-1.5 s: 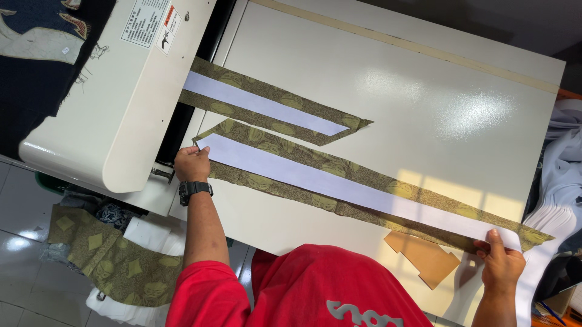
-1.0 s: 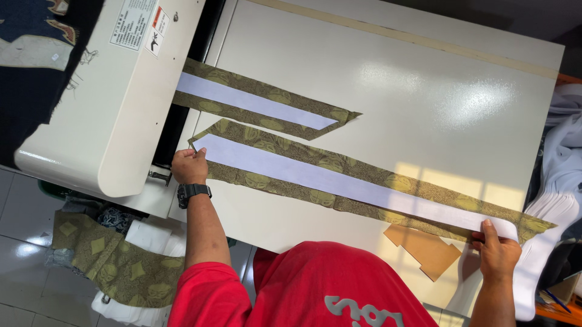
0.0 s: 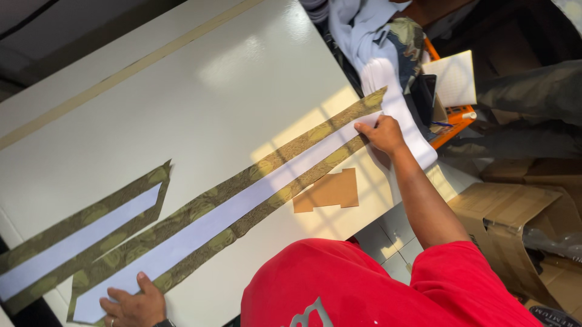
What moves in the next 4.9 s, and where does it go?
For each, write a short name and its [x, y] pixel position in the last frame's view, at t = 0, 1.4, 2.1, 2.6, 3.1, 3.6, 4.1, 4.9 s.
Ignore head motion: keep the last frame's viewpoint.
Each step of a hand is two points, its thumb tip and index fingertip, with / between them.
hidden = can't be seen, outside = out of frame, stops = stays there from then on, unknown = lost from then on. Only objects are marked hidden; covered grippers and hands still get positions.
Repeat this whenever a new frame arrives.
long white tie interlining strip: [241, 203] [247, 205] [228, 196] stops
brown notched cardboard template: [330, 191] [330, 191] [322, 192] [235, 220] [135, 272] [129, 275] [119, 285] [105, 294]
left hand: [144, 276]/[110, 292] [140, 276]/[103, 296] [171, 269]/[135, 280] [160, 288]/[129, 297] [152, 289]/[159, 285] [138, 294]/[136, 292] [146, 285]/[139, 284] [143, 287]/[137, 286]
right hand: [358, 125]/[366, 127] [370, 119]/[375, 121] [340, 195]/[344, 175] [261, 217]/[270, 216] [170, 257]/[171, 246] [166, 227]/[172, 223] [156, 240]/[164, 234] [159, 241]/[167, 233]

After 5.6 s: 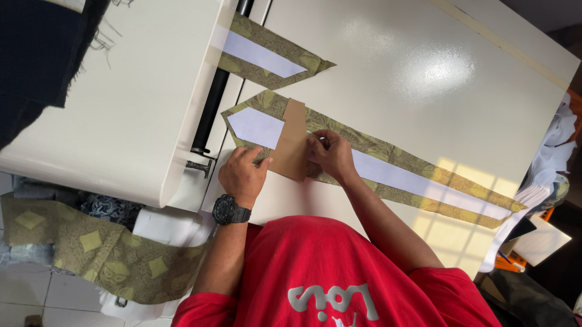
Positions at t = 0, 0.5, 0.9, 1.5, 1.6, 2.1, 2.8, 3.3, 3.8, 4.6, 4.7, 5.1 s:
right hand: [311, 140]/[314, 136] [313, 140]/[319, 134] [298, 125]/[295, 107] [297, 123]/[295, 109] [288, 126]/[286, 115] [272, 134]/[271, 121] [277, 133]/[280, 124] [283, 124]/[286, 119] [287, 127]/[291, 123] [286, 131]/[281, 120] stops

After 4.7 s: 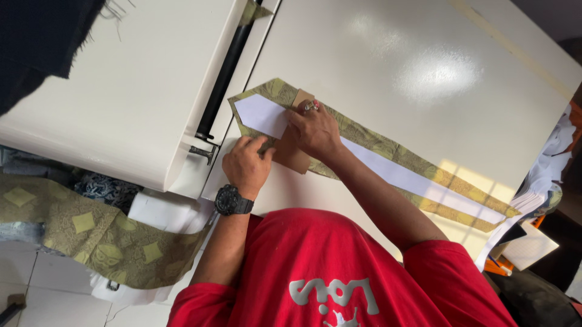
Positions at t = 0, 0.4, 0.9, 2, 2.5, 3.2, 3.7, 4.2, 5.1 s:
brown notched cardboard template: [289, 142] [289, 142] [289, 142] [381, 163] [475, 209] [486, 205] [478, 199] [479, 196] [485, 190]
left hand: [272, 151]/[265, 140] [271, 147]/[265, 138] [271, 149]/[265, 140] [338, 161]/[335, 157] [429, 199]/[427, 178] [440, 213]/[457, 193] [433, 209]/[449, 189] stops
right hand: [291, 122]/[287, 111] [290, 121]/[287, 110] [302, 106]/[304, 103] [365, 171]/[369, 154] [427, 215]/[422, 211] [437, 211]/[433, 208] [435, 209]/[430, 207] [438, 209]/[432, 211] [443, 205]/[443, 200]

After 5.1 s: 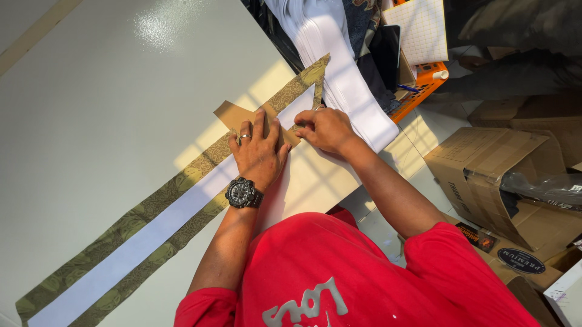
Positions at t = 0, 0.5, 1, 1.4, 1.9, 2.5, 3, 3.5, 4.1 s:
left hand: [289, 148]/[276, 120] [294, 152]/[273, 118] [292, 150]/[272, 117] [291, 146]/[272, 117] [291, 148]/[272, 118] [292, 148]/[273, 118] [292, 146]/[273, 118] [292, 147]/[271, 117] [278, 141]/[264, 115]
right hand: [297, 133]/[298, 123] [301, 132]/[300, 127] [299, 131]/[298, 126] [297, 136]/[300, 129] [294, 129]/[284, 119] [295, 127]/[287, 120] [291, 128]/[296, 120] [312, 132]/[314, 132] [296, 143]/[304, 145]

